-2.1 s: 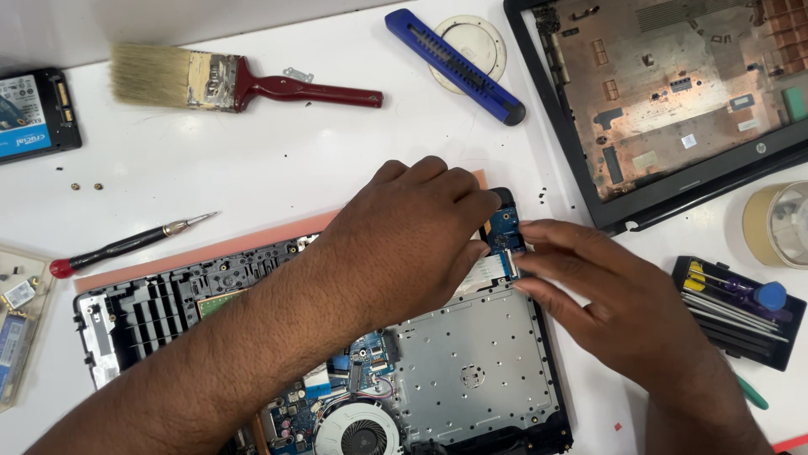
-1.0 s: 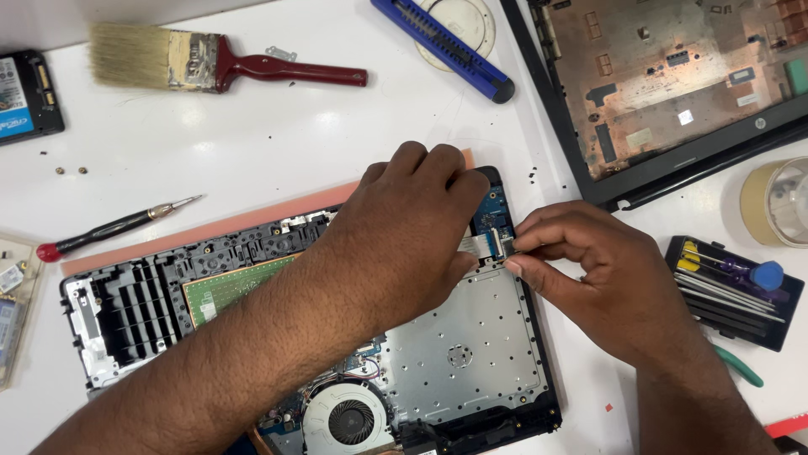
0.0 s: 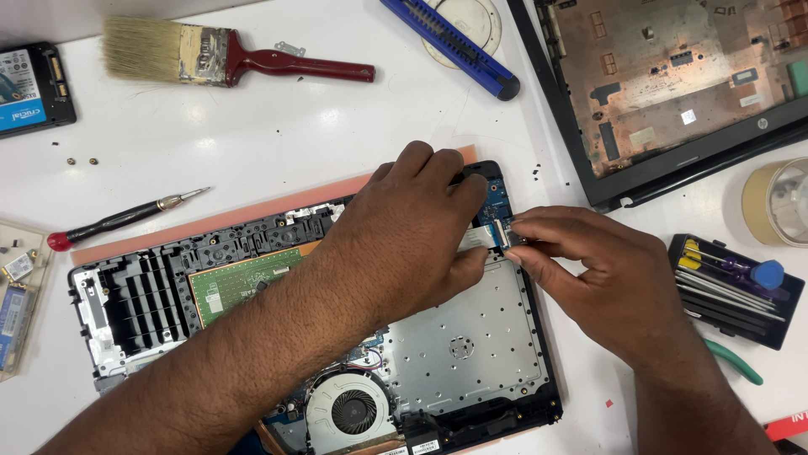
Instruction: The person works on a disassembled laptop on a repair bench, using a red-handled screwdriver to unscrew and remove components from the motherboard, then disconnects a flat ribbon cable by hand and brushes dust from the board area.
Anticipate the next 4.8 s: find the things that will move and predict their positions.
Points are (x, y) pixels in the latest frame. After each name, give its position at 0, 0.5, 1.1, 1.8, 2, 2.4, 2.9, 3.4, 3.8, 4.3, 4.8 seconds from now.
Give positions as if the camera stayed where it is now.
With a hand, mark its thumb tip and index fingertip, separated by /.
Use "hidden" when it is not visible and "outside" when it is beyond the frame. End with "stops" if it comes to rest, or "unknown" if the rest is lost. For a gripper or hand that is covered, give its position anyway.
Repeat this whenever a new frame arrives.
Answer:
blue USB board with wide ribbon cable: (497, 215) (503, 216) (505, 226) (516, 223) (513, 225) (509, 223) (505, 226) (506, 231) (505, 239) (504, 237) (510, 240)
left hand: (476, 261)/(464, 196) (480, 259)/(467, 196) (474, 238)/(469, 189) (494, 232)/(500, 194) (500, 224)/(506, 188) (502, 205)/(497, 206) (498, 199)/(497, 200) (493, 203)/(496, 204) (485, 210)/(490, 206) (474, 209)/(478, 205) (488, 214)/(480, 211)
right hand: (517, 258)/(517, 223) (524, 262)/(516, 231) (546, 269)/(539, 244) (534, 255)/(535, 217) (533, 254)/(524, 192) (529, 240)/(522, 183) (523, 240)/(517, 185) (525, 243)/(517, 192) (516, 237)/(511, 201) (485, 262)/(504, 211) (514, 212)/(521, 204)

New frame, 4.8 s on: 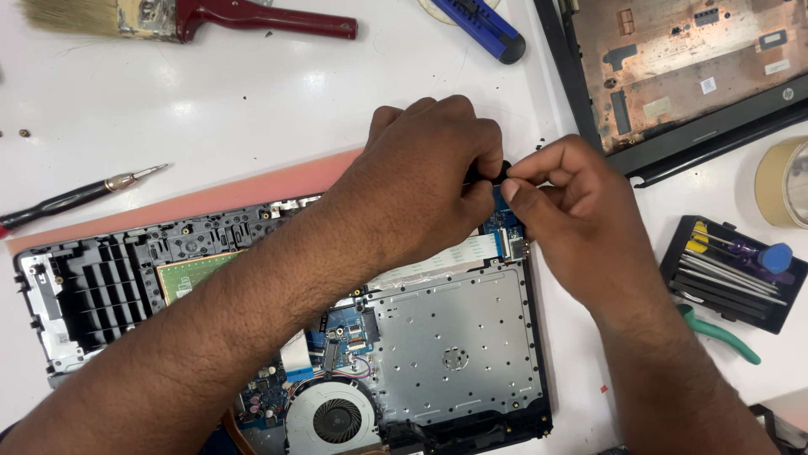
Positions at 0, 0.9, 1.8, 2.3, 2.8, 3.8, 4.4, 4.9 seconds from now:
blue USB board with wide ribbon cable: (506, 220) (505, 218) (507, 223) (504, 221) (506, 251) (507, 254) (520, 214) (531, 193)
left hand: (483, 192)/(475, 188) (479, 181)/(477, 178) (483, 192)/(481, 189) (467, 191)/(473, 174) (469, 220)/(477, 212) (494, 214)/(488, 203) (478, 173)/(508, 140) (4, 187)/outside
right hand: (511, 189)/(518, 181) (535, 180)/(518, 155) (511, 185)/(509, 169) (512, 199)/(513, 175) (513, 231)/(513, 209) (524, 238)/(510, 209) (545, 192)/(540, 170) (579, 130)/(578, 108)

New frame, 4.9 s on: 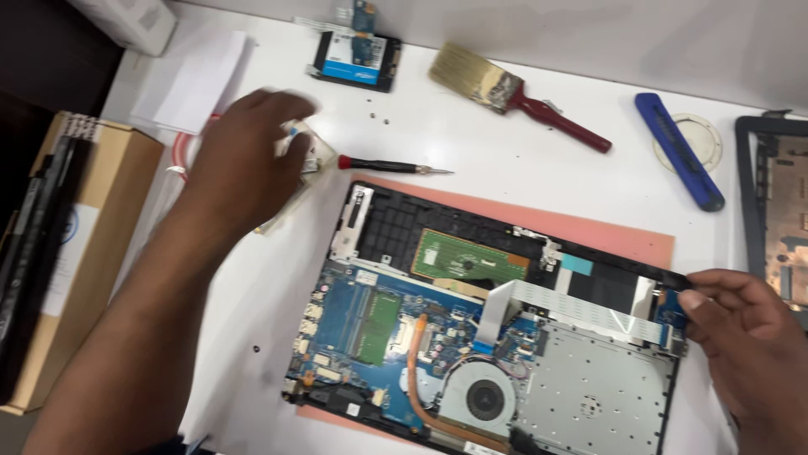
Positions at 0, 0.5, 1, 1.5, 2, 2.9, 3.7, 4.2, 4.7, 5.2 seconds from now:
red-handled paintbrush: (514, 96) (514, 96) (530, 92) (533, 82) (469, 76) (197, 98) (10, 274) outside (187, 371) (215, 344)
small blue board with two thin white ribbon cables: (364, 32) (364, 32) (401, 30) (404, 56) (393, 49) (316, 91) (277, 113) (269, 121) (278, 123) (269, 124)
left hand: (303, 139)/(309, 112) (325, 148)/(312, 115) (413, 49)/(393, 16) (417, 38)/(415, 35) (405, 23)/(396, 24) (338, 76)/(326, 55) (305, 73)/(293, 56) (307, 85)/(293, 69) stops
right hand: (693, 300)/(697, 282) (732, 206)/(735, 191) (627, 146)/(638, 127) (681, 95)/(705, 73) (576, 106)/(573, 80) (504, 142)/(491, 105) (408, 232)/(382, 190) (378, 249)/(345, 216) (423, 316)/(400, 294) (426, 323)/(410, 306)

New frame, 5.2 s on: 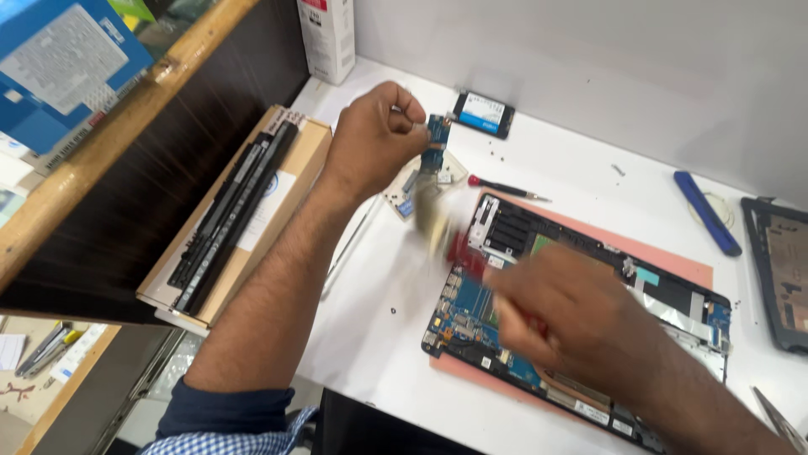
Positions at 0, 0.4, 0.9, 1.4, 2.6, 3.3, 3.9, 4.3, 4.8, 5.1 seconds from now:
red-handled paintbrush: (463, 253) (494, 237) (606, 129) (572, 141) (565, 151) stops
small blue board with two thin white ribbon cables: (434, 143) (441, 146) (436, 184) (452, 230) (552, 249) (722, 338) (560, 277) (544, 286) stops
left hand: (426, 132)/(419, 121) (426, 139)/(420, 127) (422, 175)/(414, 141) (435, 221)/(436, 185) (379, 283)/(364, 233) outside (546, 266)/(542, 257) (527, 274)/(522, 274) (529, 271)/(523, 271) (533, 271)/(527, 272)
right hand: (520, 315)/(512, 297) (546, 299)/(535, 268) (660, 162)/(662, 146) (592, 161)/(601, 142) (576, 257)/(567, 223) (709, 318)/(709, 306) (567, 269)/(554, 259) (596, 304)/(587, 289) (569, 324)/(567, 291) (562, 324)/(563, 288)

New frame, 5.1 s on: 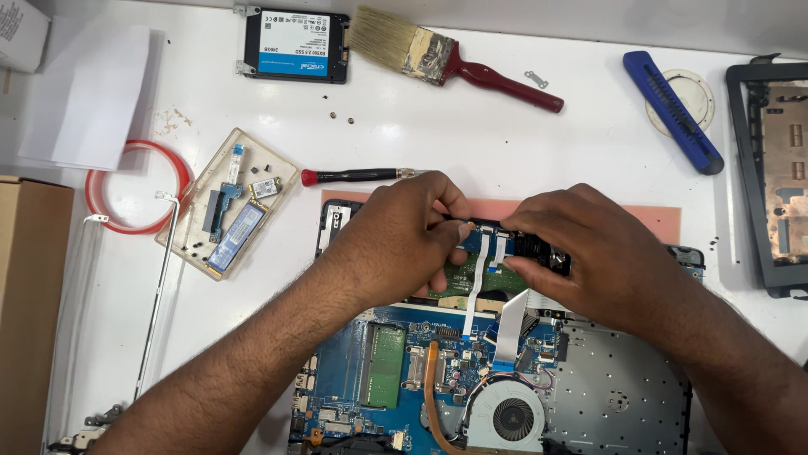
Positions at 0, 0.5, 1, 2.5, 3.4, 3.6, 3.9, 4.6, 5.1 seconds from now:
left hand: (463, 227)/(459, 224) (431, 208)/(424, 205) (433, 290)/(450, 241) (440, 259)/(437, 222) (461, 227)/(455, 214) (452, 222)/(452, 207) (455, 237)/(453, 217) (453, 244)/(449, 230) (454, 250)/(455, 221)
right hand: (512, 275)/(509, 229) (515, 269)/(511, 228) (522, 273)/(518, 232) (502, 254)/(499, 215) (488, 254)/(484, 215) (487, 261)/(489, 219) (496, 265)/(503, 223) (535, 274)/(520, 225) (532, 272)/(528, 228)

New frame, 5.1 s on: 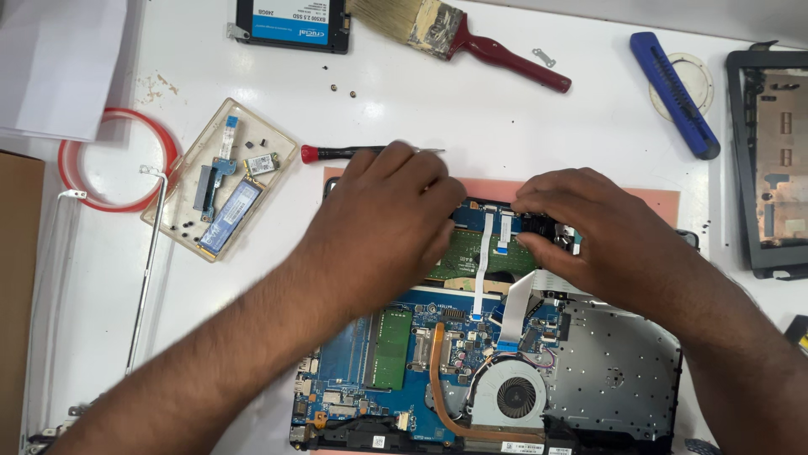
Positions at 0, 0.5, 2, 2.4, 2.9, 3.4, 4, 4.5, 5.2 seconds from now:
small blue board with two thin white ribbon cables: (487, 219) (487, 205) (479, 210) (479, 214) (478, 224) (482, 240) (487, 252) stops
left hand: (452, 233)/(453, 203) (455, 264)/(453, 184) (446, 200)/(449, 193) (444, 201)/(449, 197) (438, 214)/(448, 210) (446, 235)/(458, 226) (455, 245)/(459, 237) (456, 256)/(457, 226) (464, 250)/(466, 235)
right hand: (526, 255)/(523, 211) (519, 229)/(523, 199) (507, 211)/(511, 199) (514, 222)/(508, 201) (529, 239)/(511, 212) (512, 259)/(494, 227) (522, 272)/(500, 245) (527, 281)/(501, 249) (550, 280)/(526, 262)

